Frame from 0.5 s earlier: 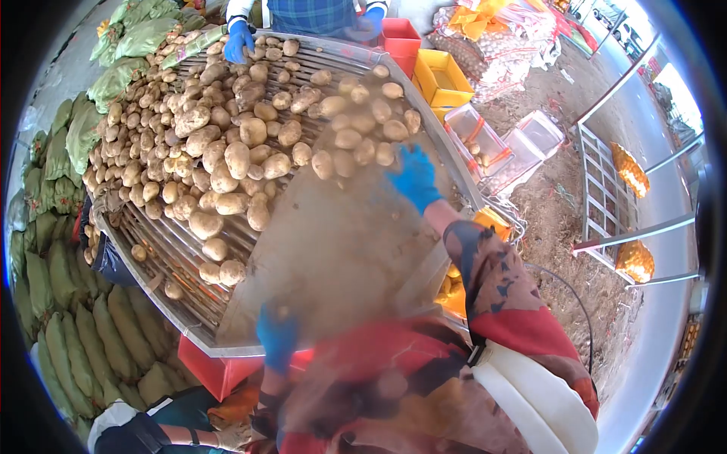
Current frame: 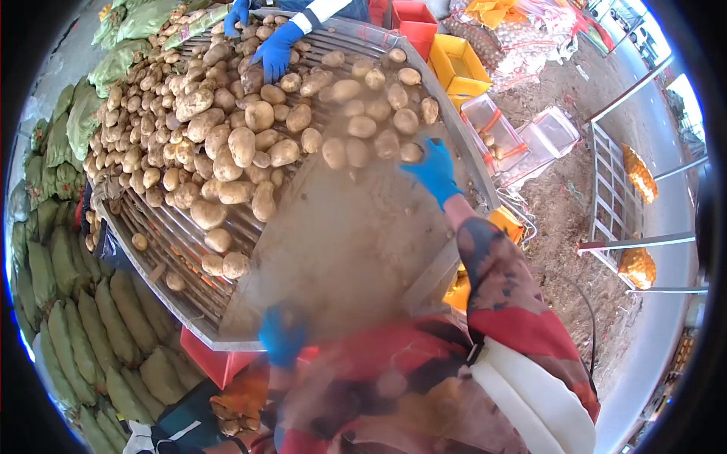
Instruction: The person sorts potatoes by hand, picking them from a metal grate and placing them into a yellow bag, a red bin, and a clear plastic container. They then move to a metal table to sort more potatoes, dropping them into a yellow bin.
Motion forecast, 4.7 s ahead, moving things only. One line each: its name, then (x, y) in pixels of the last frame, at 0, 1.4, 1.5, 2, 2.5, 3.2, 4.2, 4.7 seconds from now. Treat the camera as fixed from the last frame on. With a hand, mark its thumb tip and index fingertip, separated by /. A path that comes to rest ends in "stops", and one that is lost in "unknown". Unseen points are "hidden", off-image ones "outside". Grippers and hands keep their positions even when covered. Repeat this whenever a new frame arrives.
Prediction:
oval tan potato: (387, 144) hidden hidden (478, 205) hidden hidden hidden hidden
oval tan potato: (361, 126) (351, 122) (351, 121) (469, 168) hidden hidden hidden hidden
oblong tan potato: (334, 153) (334, 153) (334, 153) (334, 153) (334, 153) (362, 143) hidden hidden
right hand: (403, 169)/(417, 144) (361, 132)/(347, 115) (361, 131)/(347, 114) (478, 179)/(474, 157) (446, 209)/(456, 186) (360, 135)/(348, 136) (366, 218)/(367, 197) (294, 162)/(290, 134)

